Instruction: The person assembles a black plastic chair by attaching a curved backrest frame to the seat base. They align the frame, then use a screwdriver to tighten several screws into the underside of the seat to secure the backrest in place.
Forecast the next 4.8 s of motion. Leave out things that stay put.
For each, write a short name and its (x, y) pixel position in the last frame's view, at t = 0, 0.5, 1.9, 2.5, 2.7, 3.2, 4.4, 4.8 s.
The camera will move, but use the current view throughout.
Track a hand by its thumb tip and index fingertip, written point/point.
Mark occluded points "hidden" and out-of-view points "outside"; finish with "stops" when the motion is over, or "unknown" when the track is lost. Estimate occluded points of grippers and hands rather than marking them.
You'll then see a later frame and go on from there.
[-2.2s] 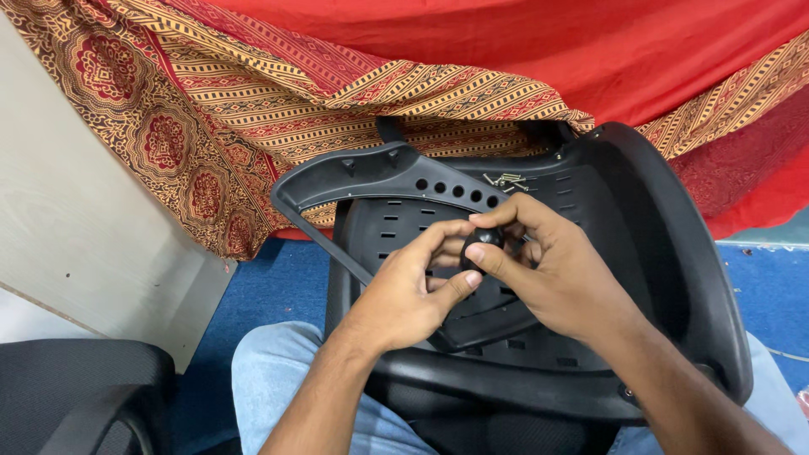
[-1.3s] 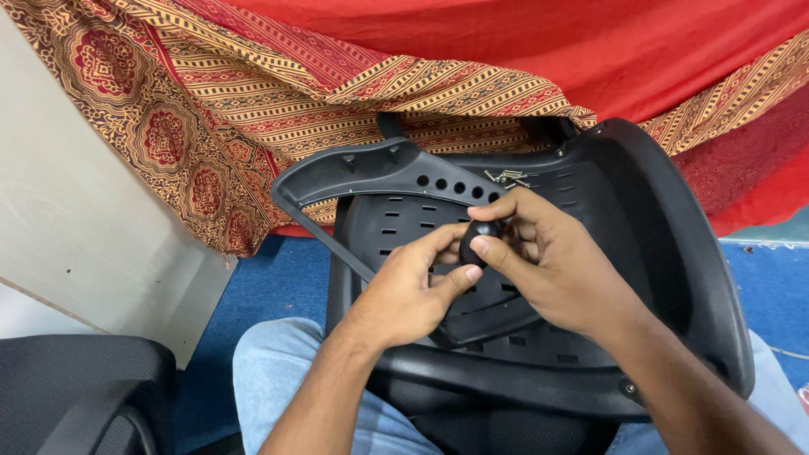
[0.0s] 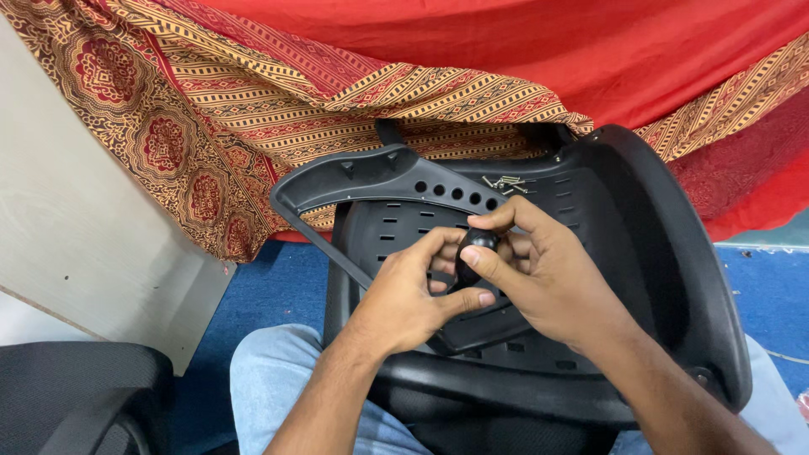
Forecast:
left hand: (493, 302)/(473, 244) (489, 290)/(480, 252) (492, 286)/(477, 241) (482, 281)/(485, 238) (488, 286)/(479, 235) stops
right hand: (471, 256)/(471, 236) (479, 246)/(484, 219) (478, 252)/(489, 230) (479, 253)/(480, 234) (471, 247)/(483, 233) (481, 254)/(477, 217) (486, 260)/(480, 227) (476, 260)/(470, 222)

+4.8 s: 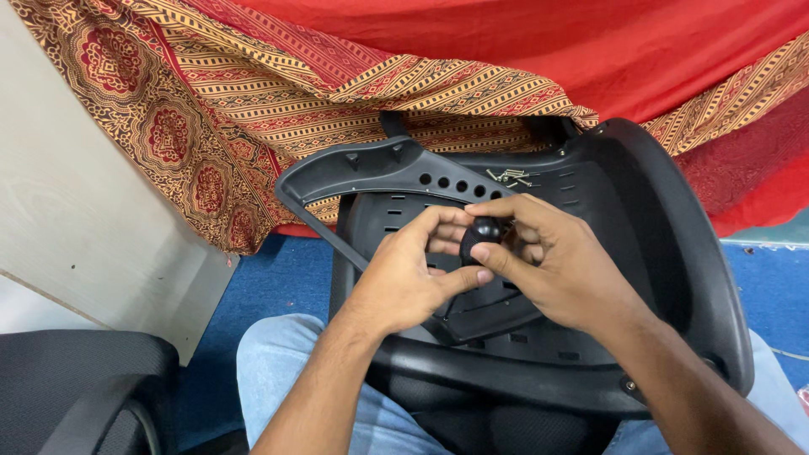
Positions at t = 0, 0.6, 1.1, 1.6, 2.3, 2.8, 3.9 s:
left hand: (487, 280)/(471, 227) (481, 282)/(468, 244) (486, 292)/(474, 247) (471, 282)/(475, 241) (485, 286)/(479, 244) (475, 279)/(477, 230) (488, 285)/(476, 246)
right hand: (477, 252)/(470, 214) (473, 249)/(477, 215) (466, 259)/(490, 241) (479, 258)/(475, 232) (468, 252)/(488, 229) (478, 245)/(488, 222) (470, 256)/(494, 236)

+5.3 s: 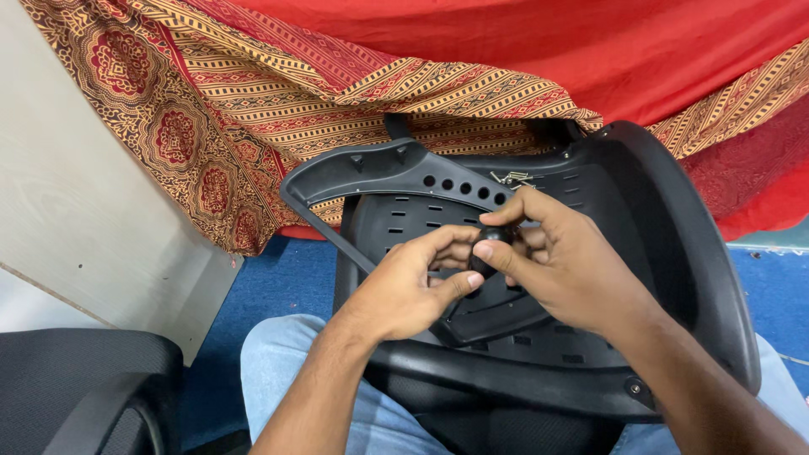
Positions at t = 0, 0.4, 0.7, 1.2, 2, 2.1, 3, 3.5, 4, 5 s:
black-handled screwdriver: (488, 254) (488, 252) (485, 250) (501, 250) (573, 283) (571, 284) (588, 282) (605, 256) (720, 187) (758, 303)
curved black plastic frame with round holes: (418, 179) (418, 179) (418, 179) (418, 179) (408, 192) (407, 191) (399, 148) (451, 73) (432, 70) (445, 75)
slotted black plastic chair shell: (564, 274) (564, 274) (564, 274) (564, 274) (564, 274) (564, 274) (564, 274) (564, 274) (576, 273) (587, 304)
left hand: (482, 282)/(484, 239) (494, 290)/(491, 252) (481, 277)/(483, 241) (464, 265)/(461, 230) (353, 284)/(284, 302) (356, 287)/(308, 303) (389, 263)/(382, 255) (461, 195)/(433, 194) (476, 175)/(436, 185) (483, 180)/(434, 192)
right hand: (485, 250)/(487, 232) (481, 257)/(501, 240) (481, 268)/(476, 227) (495, 234)/(493, 232) (540, 285)/(548, 275) (539, 287)/(545, 278) (555, 242)/(566, 241) (567, 204)/(579, 209) (676, 196)/(706, 187) (700, 273)/(722, 236)

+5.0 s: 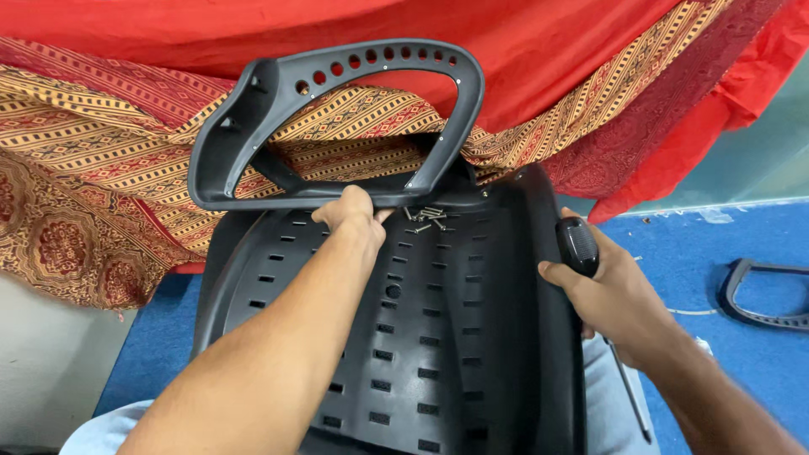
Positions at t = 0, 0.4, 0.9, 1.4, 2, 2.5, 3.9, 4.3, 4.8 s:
black-handled screwdriver: (592, 284) (633, 328) (634, 319) (632, 312) (595, 309) (568, 288) (543, 342) (640, 273) (581, 235)
curved black plastic frame with round holes: (295, 96) (301, 99) (297, 99) (306, 103) (311, 103) (304, 103) (302, 104) (269, 114) (269, 114)
slotted black plastic chair shell: (407, 324) (422, 331) (419, 326) (415, 322) (404, 313) (387, 305) (361, 316) (374, 303) (350, 303)
left hand: (360, 195)/(319, 213) (369, 193)/(332, 207) (361, 193)/(339, 208) (339, 193)/(357, 217) (342, 192)/(365, 211) (337, 191)/(353, 198) (344, 195)/(353, 222) (460, 398)/(418, 336) (393, 450)/(420, 340)
right hand: (542, 265)/(562, 226) (582, 306)/(604, 264) (581, 303)/(610, 272) (580, 297)/(612, 272) (554, 283)/(584, 251) (524, 253)/(560, 218) (497, 323)/(536, 273) (598, 294)/(601, 244) (553, 258)/(547, 219)

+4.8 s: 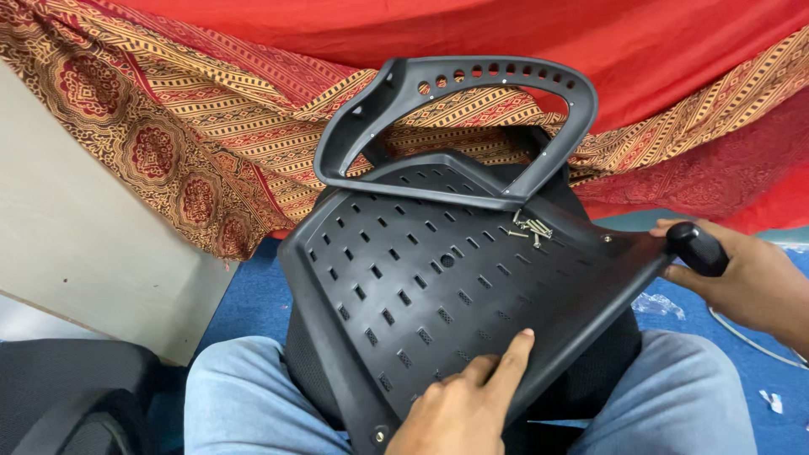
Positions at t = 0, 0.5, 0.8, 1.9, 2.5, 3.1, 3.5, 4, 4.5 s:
black-handled screwdriver: (703, 255) (684, 315) (660, 360) (567, 287) (524, 266) (580, 277) (606, 279) (629, 316) (644, 331)
slotted black plastic chair shell: (453, 283) (442, 274) (440, 274) (421, 279) stops
small silver screw: hidden hidden hidden (508, 281) hidden hidden hidden hidden (577, 330)
left hand: (482, 428)/(520, 330) (381, 426)/(447, 336) (332, 403)/(406, 333) (508, 291)/(498, 291) (503, 286)/(495, 273) (513, 299)/(506, 290) (546, 290)/(545, 288) (566, 322)/(563, 313) (570, 321)/(568, 310)
right hand: (664, 275)/(662, 234) (631, 335)/(643, 293) (605, 372)/(629, 334) (531, 282)/(534, 274) (520, 285)/(524, 273) (541, 266)/(538, 258) (563, 279)/(559, 267) (579, 322)/(579, 320) (584, 326)/(588, 325)

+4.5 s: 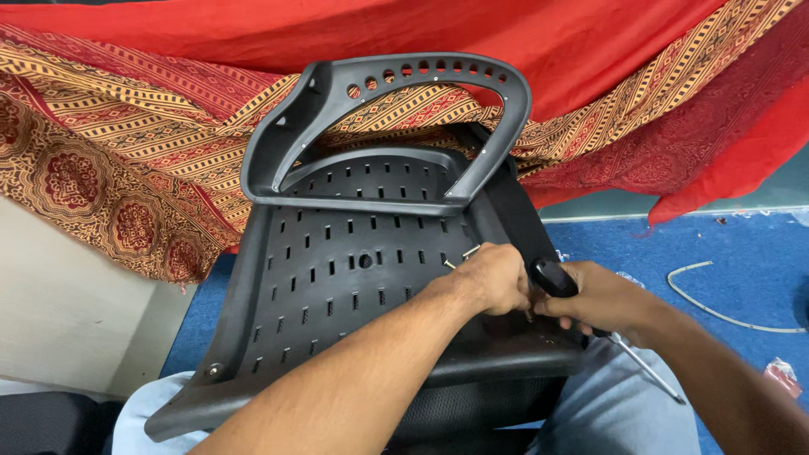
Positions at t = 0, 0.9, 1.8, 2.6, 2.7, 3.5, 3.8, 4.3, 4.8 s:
black-handled screwdriver: (585, 311) (591, 273) (566, 214) (530, 214) (529, 214) (530, 208) (529, 214) (528, 216) (524, 221)
left hand: (521, 308)/(519, 297) (535, 314)/(530, 300) (533, 317)/(530, 304) (527, 317)/(522, 310) (527, 318)/(522, 310) (524, 320)/(525, 306) (523, 320)/(524, 307) (525, 319)/(525, 307) (532, 313)/(533, 306)
right hand: (531, 312)/(536, 310) (545, 244)/(547, 236) (552, 158)/(557, 150) (500, 177)/(511, 162) (499, 176)/(510, 160) (498, 170)/(506, 149) (497, 173)/(504, 153) (495, 179)/(502, 155) (520, 171)/(502, 160)

